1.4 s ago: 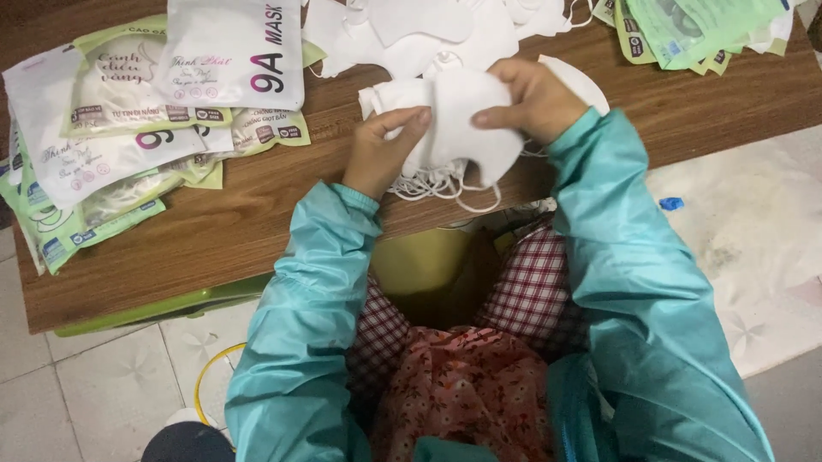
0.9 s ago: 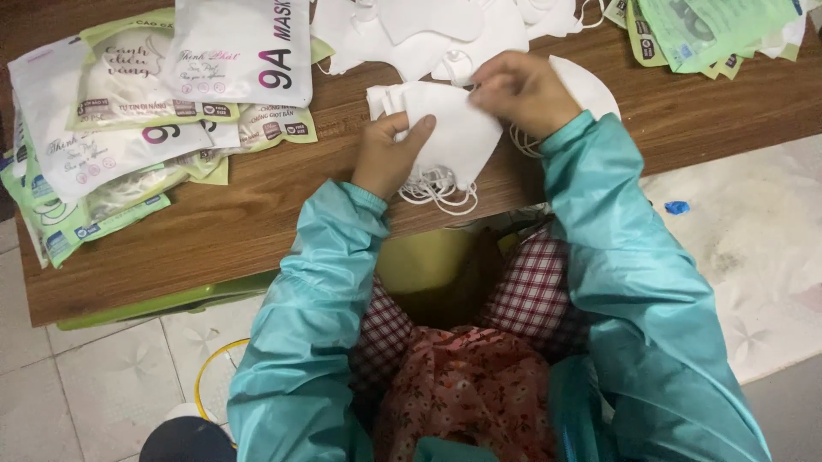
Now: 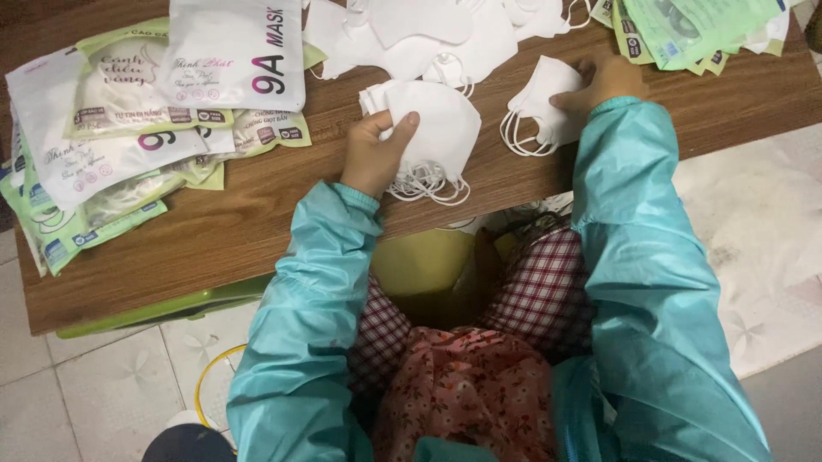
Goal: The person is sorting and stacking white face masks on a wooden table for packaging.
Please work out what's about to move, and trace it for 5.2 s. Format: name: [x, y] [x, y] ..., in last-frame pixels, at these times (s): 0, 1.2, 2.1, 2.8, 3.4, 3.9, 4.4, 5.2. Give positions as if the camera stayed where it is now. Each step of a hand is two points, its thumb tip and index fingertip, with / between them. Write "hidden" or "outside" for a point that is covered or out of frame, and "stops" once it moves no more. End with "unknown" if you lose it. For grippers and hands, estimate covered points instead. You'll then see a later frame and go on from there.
thick stack of white masks: [419, 136] [406, 137] [406, 137] [406, 137] [420, 136] [500, 120] [598, 89] [598, 89]
small stack of white masks: [547, 100] [460, 136] [457, 135] [445, 136] [326, 60] [331, 77] [395, 103] [409, 112]
left hand: [412, 121]/[413, 117] [424, 133]/[432, 118] [417, 122]/[426, 142] [416, 125]/[419, 119] [270, 78]/[275, 67] [281, 81]/[255, 64] [356, 96]/[356, 78] [380, 102]/[380, 82]
right hand: [559, 105]/[578, 69] [469, 102]/[472, 87] [470, 96]/[475, 86] [452, 101]/[454, 92] [398, 126]/[398, 84] [466, 150]/[442, 127] [564, 59]/[574, 10] [512, 42]/[517, 34]

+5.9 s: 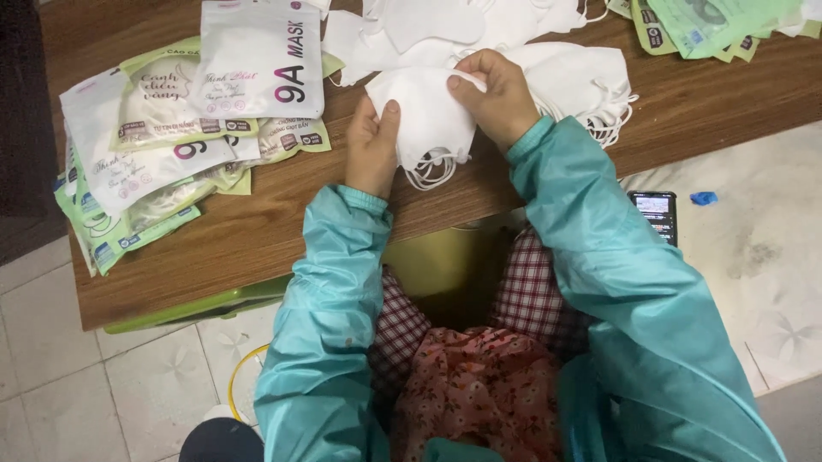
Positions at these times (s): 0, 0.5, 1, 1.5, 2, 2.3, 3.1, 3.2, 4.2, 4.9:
small stack of white masks: [424, 121] [424, 121] [423, 127] [427, 127] [428, 128] [429, 128] [431, 131] [432, 130] stops
white face mask: hidden [562, 78] [554, 79] [498, 81] [434, 120] [432, 121] [434, 127] [435, 126] [439, 126] hidden
white face mask: hidden hidden hidden hidden hidden [555, 81] [554, 87] [553, 87] [529, 76] [446, 124]
left hand: [395, 108]/[396, 89] [386, 113]/[399, 85] [395, 110]/[400, 94] [406, 108]/[405, 97] [391, 105]/[396, 102] [393, 104]/[397, 101] [398, 109]/[403, 106] [400, 109]/[404, 106] [405, 109]/[406, 103] [407, 110]/[413, 106]
right hand: [454, 85]/[457, 75] [576, 83]/[602, 37] [613, 37]/[605, 32] [551, 46]/[551, 38] [476, 81]/[481, 77] [568, 90]/[583, 39] [596, 39]/[602, 38] [587, 41]/[596, 40] [555, 55]/[573, 40] [460, 108]/[468, 91]

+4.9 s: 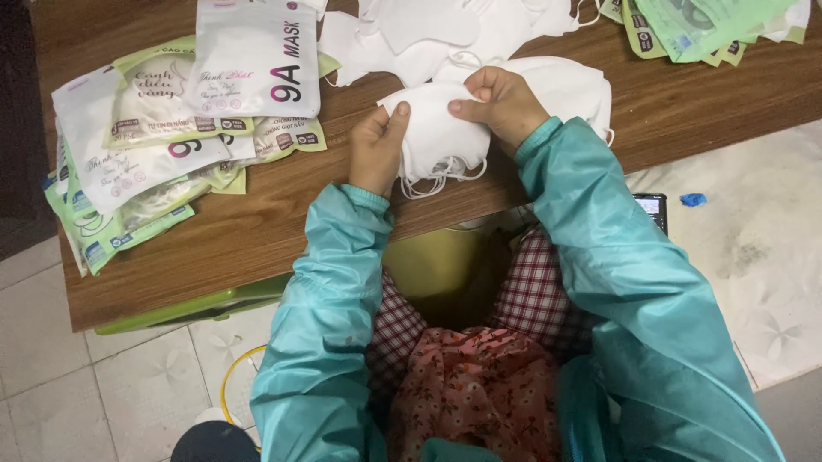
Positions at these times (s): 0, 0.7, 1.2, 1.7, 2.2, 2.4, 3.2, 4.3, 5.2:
small stack of white masks: [434, 133] [436, 129] [436, 130] [438, 134] [439, 134] [436, 130] [436, 130] [440, 138] [421, 122]
white face mask: [565, 90] [542, 94] [528, 65] [450, 122] [443, 128] [439, 125] [439, 126] hidden hidden
white face mask: hidden hidden hidden hidden hidden hidden [545, 95] [444, 132] [424, 116]
left hand: [403, 111]/[410, 107] [395, 107]/[403, 108] [398, 108]/[404, 109] [402, 110]/[407, 106] [403, 112]/[408, 109] [400, 109]/[407, 113] [401, 109]/[408, 115] [409, 116]/[414, 111] [379, 101]/[384, 98]
right hand: [456, 110]/[464, 93] [555, 107]/[576, 58] [564, 42]/[580, 38] [472, 96]/[482, 91] [466, 104]/[471, 95] [540, 71]/[542, 61] [562, 69]/[574, 57] [444, 108]/[453, 100] [553, 122]/[565, 66]

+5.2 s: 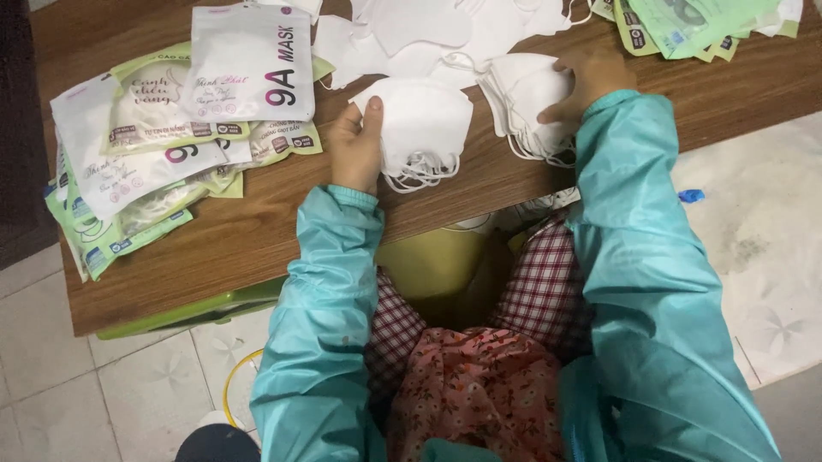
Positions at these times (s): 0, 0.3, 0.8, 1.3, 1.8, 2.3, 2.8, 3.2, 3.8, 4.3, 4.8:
white face mask: [537, 92] [537, 73] [516, 78] [437, 124] [430, 115] [427, 118] [429, 120] [430, 121] [432, 124] stops
white face mask: hidden hidden hidden hidden hidden hidden hidden [541, 80] [534, 82] [539, 83] [505, 93]
left hand: [376, 104]/[382, 101] [385, 108]/[389, 102] [395, 110]/[399, 106] [393, 109]/[405, 108] [387, 105]/[391, 98] [388, 106]/[393, 100] [392, 109]/[395, 102] [393, 109]/[398, 105] stops
right hand: [550, 123]/[561, 67] [549, 94]/[568, 56] [525, 68]/[531, 43] [441, 118]/[444, 106] [480, 84]/[490, 71] [558, 90]/[584, 36] [557, 92]/[588, 27] [556, 93]/[573, 41] [555, 95]/[552, 43] [564, 75]/[572, 62] [520, 58]/[522, 45]

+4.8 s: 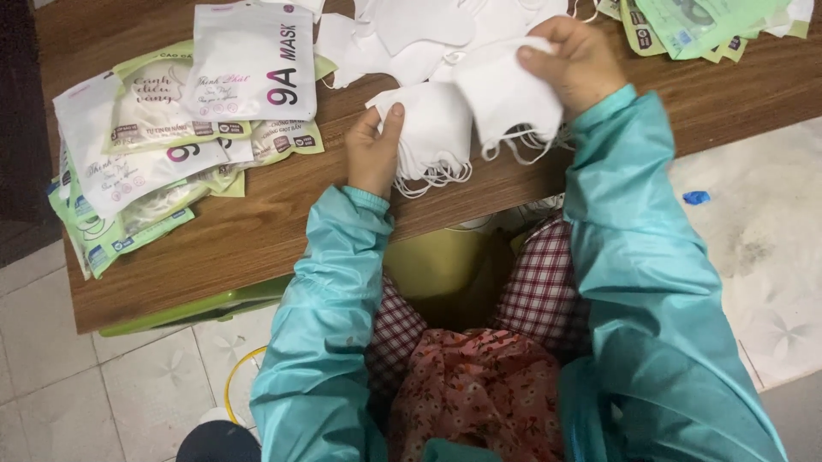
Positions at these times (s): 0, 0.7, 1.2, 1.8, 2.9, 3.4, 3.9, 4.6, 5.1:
small stack of white masks: [428, 130] [434, 133] [427, 130] [429, 132] [427, 139] [437, 138] [439, 135] [461, 132] [469, 137]
white face mask: [509, 90] [438, 126] [430, 123] [432, 126] hidden hidden hidden hidden hidden
white face mask: hidden hidden hidden [537, 78] [473, 119] [441, 130] [441, 128] [456, 126] [455, 129]
left hand: [398, 111]/[402, 107] [404, 114]/[407, 106] [396, 116]/[396, 105] [399, 118]/[400, 107] [405, 119]/[404, 108] [404, 123]/[379, 77] [386, 112]/[398, 93] [418, 111]/[420, 89] [425, 117]/[424, 102]
right hand: [523, 54]/[526, 41] [446, 101]/[448, 92] [513, 90]/[513, 63] [525, 106]/[543, 66] [490, 90]/[489, 79] [451, 109]/[452, 99] [451, 106]/[454, 96] [553, 76]/[583, 36] [557, 84]/[591, 43]

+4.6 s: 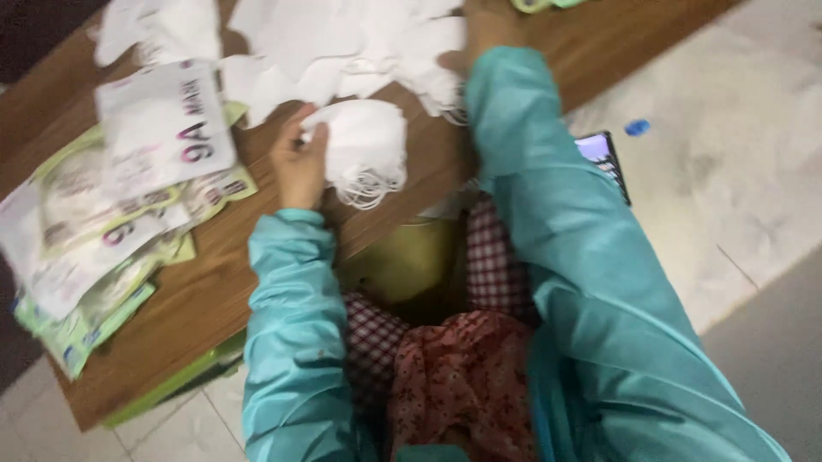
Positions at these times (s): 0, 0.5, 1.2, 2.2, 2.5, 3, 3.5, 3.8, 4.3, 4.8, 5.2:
white face mask: hidden hidden [330, 125] [317, 119] [234, 147] [212, 145] [269, 144] [288, 160] [303, 173] [292, 186] [292, 189]
white face mask: hidden hidden hidden hidden hidden hidden hidden [420, 57] [418, 50] [353, 143] [330, 169]
left hand: [323, 132]/[317, 110] [336, 134]/[330, 120] [295, 121]/[293, 124] [272, 123]/[279, 108] [187, 162]/[202, 148] [162, 172]/[167, 150] [219, 157]/[224, 140] [244, 171]/[250, 154] [266, 185]/[278, 164] [273, 181]/[289, 166] [276, 184]/[291, 169]
right hand: [450, 59]/[465, 14] [457, 65]/[476, 17] [424, 22]/[447, 0] [336, 111]/[348, 82] [366, 105]/[369, 90] [361, 148]/[360, 117] [415, 55]/[421, 5] [430, 60]/[428, 5] [443, 11]/[433, 2] [375, 100]/[377, 95] [357, 133]/[361, 128]

